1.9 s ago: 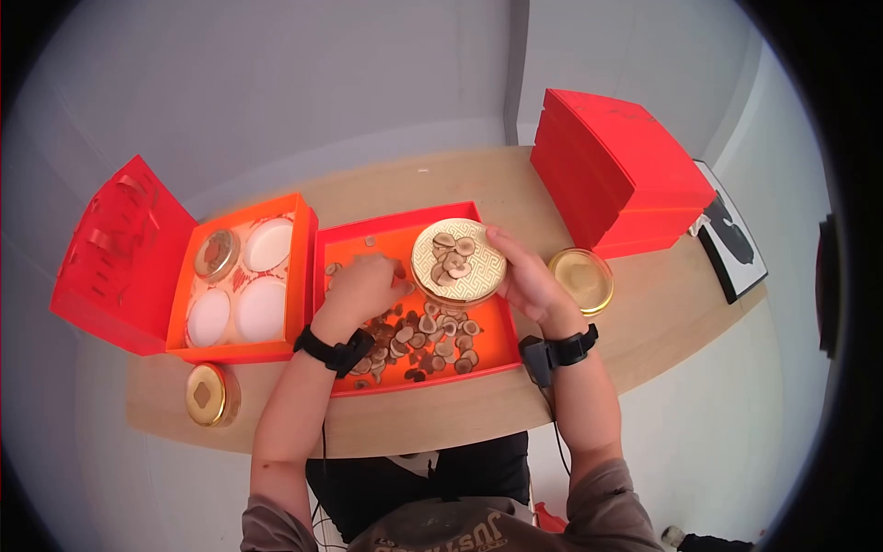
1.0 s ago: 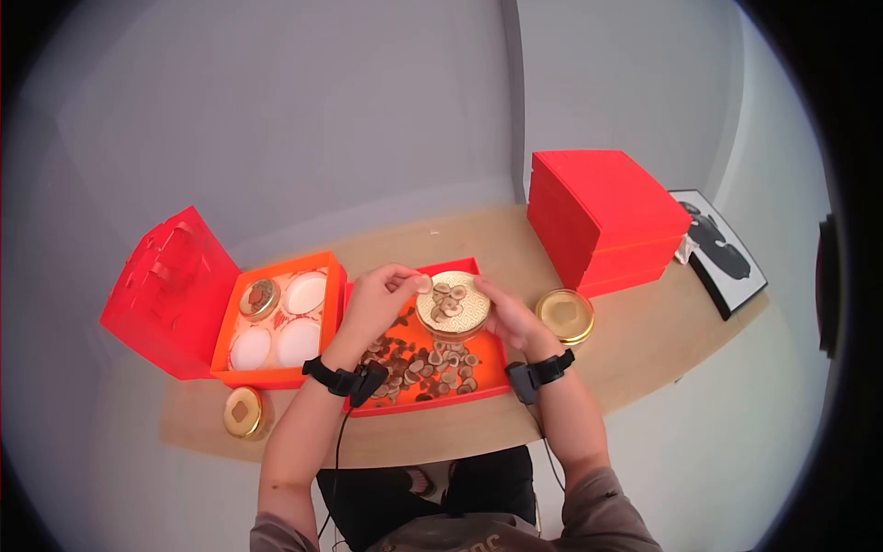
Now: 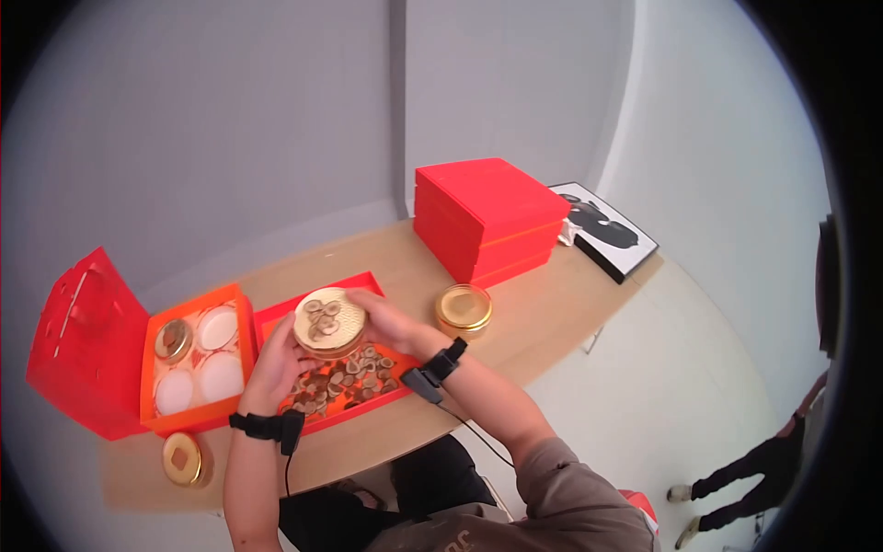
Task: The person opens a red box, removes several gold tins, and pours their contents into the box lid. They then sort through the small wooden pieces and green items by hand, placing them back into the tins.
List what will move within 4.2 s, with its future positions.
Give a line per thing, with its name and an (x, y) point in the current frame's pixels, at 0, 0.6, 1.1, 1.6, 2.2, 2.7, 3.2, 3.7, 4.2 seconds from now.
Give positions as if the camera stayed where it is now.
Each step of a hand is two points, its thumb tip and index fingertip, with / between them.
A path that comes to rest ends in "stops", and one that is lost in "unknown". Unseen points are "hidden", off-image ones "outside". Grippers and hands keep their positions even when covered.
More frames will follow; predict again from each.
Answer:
round gold tin with patterned insert: (328, 322) (295, 316) (300, 326) (317, 337) (301, 335) (302, 334) (303, 335) (315, 340) (315, 340)
round brown slice: (313, 306) (278, 308) (281, 318) (299, 328) (281, 327) (282, 327) (282, 328) (294, 328) (295, 328)
round brown slice: hidden hidden hidden (331, 322) (311, 326) (312, 327) (312, 327) (324, 326) (325, 330)
round brown slice: hidden hidden hidden hidden hidden hidden (361, 342) (331, 320) (332, 317)
left hand: (291, 311)/(314, 312) (272, 326)/(281, 320) (273, 336)/(284, 331) (293, 346)/(296, 335) (277, 346)/(283, 336) (279, 347)/(285, 336) (280, 347)/(285, 336) (291, 348)/(296, 337) (291, 349)/(296, 338)
right hand: (350, 290)/(330, 297) (349, 328)/(348, 318) (364, 350)/(360, 339) (336, 312)/(338, 310) (362, 354)/(357, 343) (370, 359)/(370, 345) (368, 338)/(365, 335) (332, 320)/(331, 317) (333, 316)/(331, 310)

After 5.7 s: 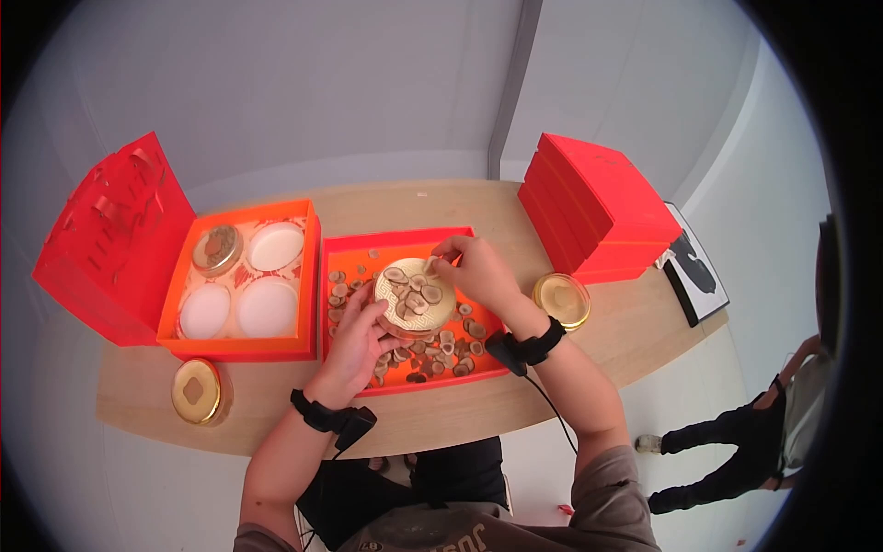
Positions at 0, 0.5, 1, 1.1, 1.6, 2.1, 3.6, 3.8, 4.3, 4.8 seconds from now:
round gold tin with patterned insert: (415, 295) (416, 298) (398, 288) (392, 285) stops
round brown slice: (395, 275) (396, 276) (376, 270) (368, 268) stops
round brown slice: (432, 293) (431, 295) (414, 282) (406, 278) stops
round brown slice: (432, 265) (427, 271) (408, 265) (401, 261) stops
left hand: (381, 301)/(381, 282) (383, 303)/(384, 283) (370, 297)/(373, 281) (363, 294)/(366, 278) (353, 289)/(361, 277) stops
right hand: (436, 264)/(440, 260) (432, 271)/(436, 265) (446, 257)/(449, 249) (453, 264)/(455, 257) (442, 337)/(427, 311) (433, 337)/(429, 320) (436, 334)/(427, 321) (437, 334)/(431, 326) (446, 332)/(438, 324) (456, 351)/(452, 342)

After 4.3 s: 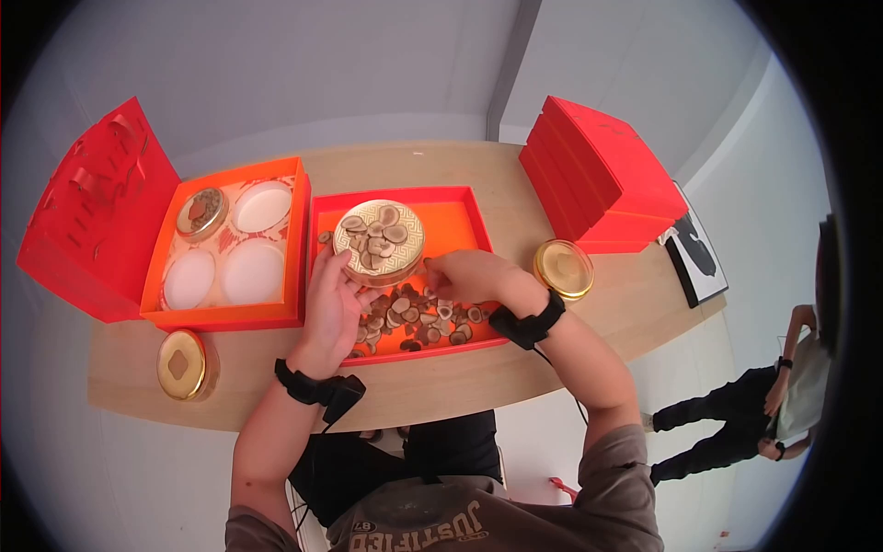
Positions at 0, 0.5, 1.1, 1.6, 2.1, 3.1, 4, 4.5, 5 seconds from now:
round brown slice: hidden hidden hidden hidden hidden hidden hidden (450, 286) (440, 224)
right hand: (442, 297)/(434, 289) (453, 318)/(449, 308) (447, 302)/(434, 292) (439, 300)/(434, 288) (449, 282)/(441, 270) (448, 306)/(444, 291) (450, 288)/(438, 274) (455, 291)/(455, 282) (449, 230)/(451, 226)

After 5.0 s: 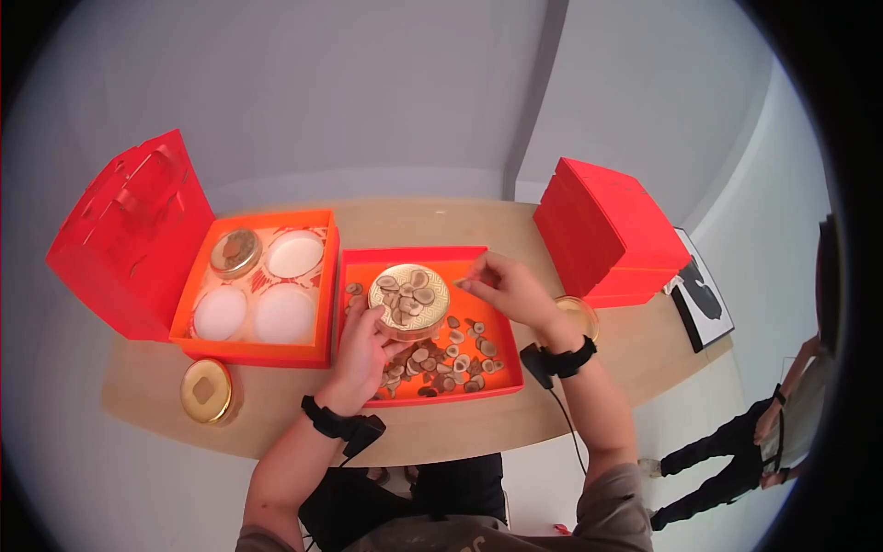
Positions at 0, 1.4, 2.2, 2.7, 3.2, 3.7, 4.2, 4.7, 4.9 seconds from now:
right hand: (468, 288)/(470, 284) (480, 338)/(477, 328) (462, 347)/(459, 339) (468, 334)/(462, 327) (467, 359)/(462, 348) (466, 360)/(467, 354) (471, 329)/(470, 327) (468, 332)/(459, 325) (465, 338)/(456, 331)

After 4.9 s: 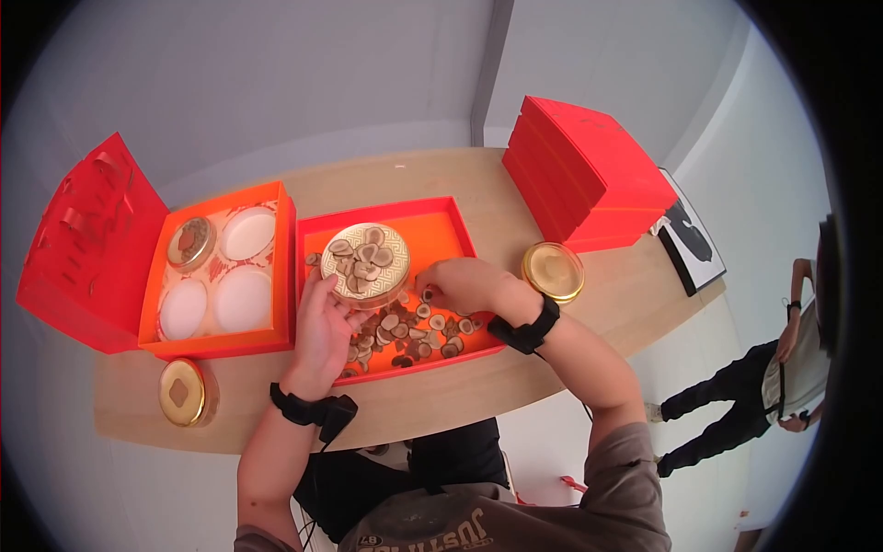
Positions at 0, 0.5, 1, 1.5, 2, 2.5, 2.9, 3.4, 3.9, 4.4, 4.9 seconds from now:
round brown slice: hidden hidden hidden hidden hidden (426, 254) (390, 265) (392, 267) (401, 260) stops
right hand: (436, 299)/(426, 291) (429, 319)/(424, 307) (436, 293)/(439, 283) (435, 295)/(437, 284) (433, 305)/(437, 291) (430, 261)/(441, 255) (398, 265)/(409, 259) (403, 263)/(409, 257) (422, 247)/(421, 238) (463, 309)/(456, 298) (466, 315)/(465, 307)

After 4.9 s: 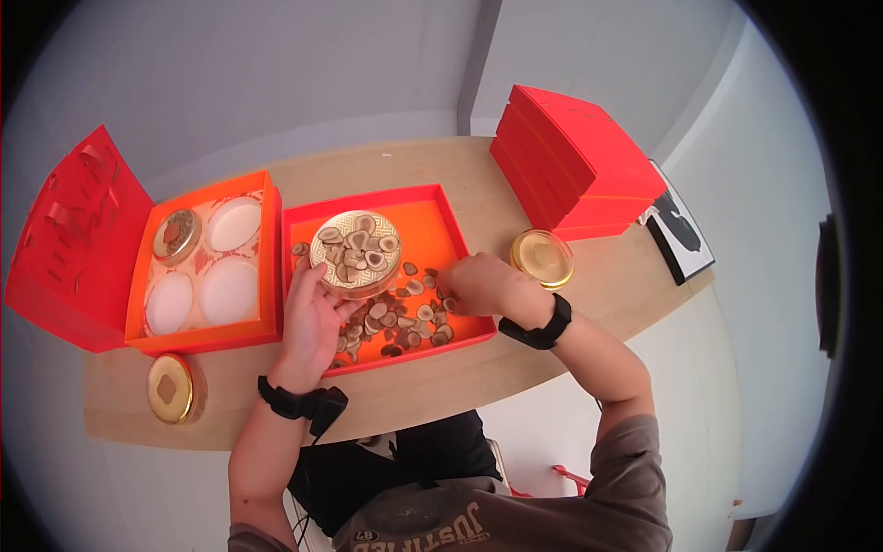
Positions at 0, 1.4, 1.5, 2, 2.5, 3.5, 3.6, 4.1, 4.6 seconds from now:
round gold tin with patterned insert: (356, 254) (355, 253) (355, 253) (354, 256) (364, 258) (453, 218) (450, 219) (446, 224) (438, 234)
round brown slice: (330, 235) (330, 235) (330, 235) (329, 236) (340, 237) (439, 195) (437, 195) (431, 201) hidden
round brown slice: (364, 224) (365, 224) (366, 224) (364, 225) (378, 228) (467, 195) (466, 196) (459, 200) (449, 210)
round brown slice: (389, 243) (389, 244) (388, 243) (389, 246) (400, 253) (478, 217) (477, 218) (471, 223) (466, 234)
round brown slice: hidden hidden hidden hidden hidden hidden hidden (427, 293) (431, 212)
left hand: (321, 264)/(328, 250) (320, 265)/(328, 249) (320, 265)/(328, 248) (321, 265)/(328, 246) (328, 266)/(337, 248) (429, 315)/(420, 298) (434, 313)/(428, 295) (422, 294)/(411, 288) (426, 209)/(418, 209)
right hand: (455, 303)/(454, 295) (421, 288)/(417, 280) (422, 285)/(419, 277) (418, 237)/(422, 230) (395, 212)/(398, 205) (490, 197)/(472, 200) (488, 197)/(471, 200) (481, 202)/(465, 205) (471, 210)/(453, 210)

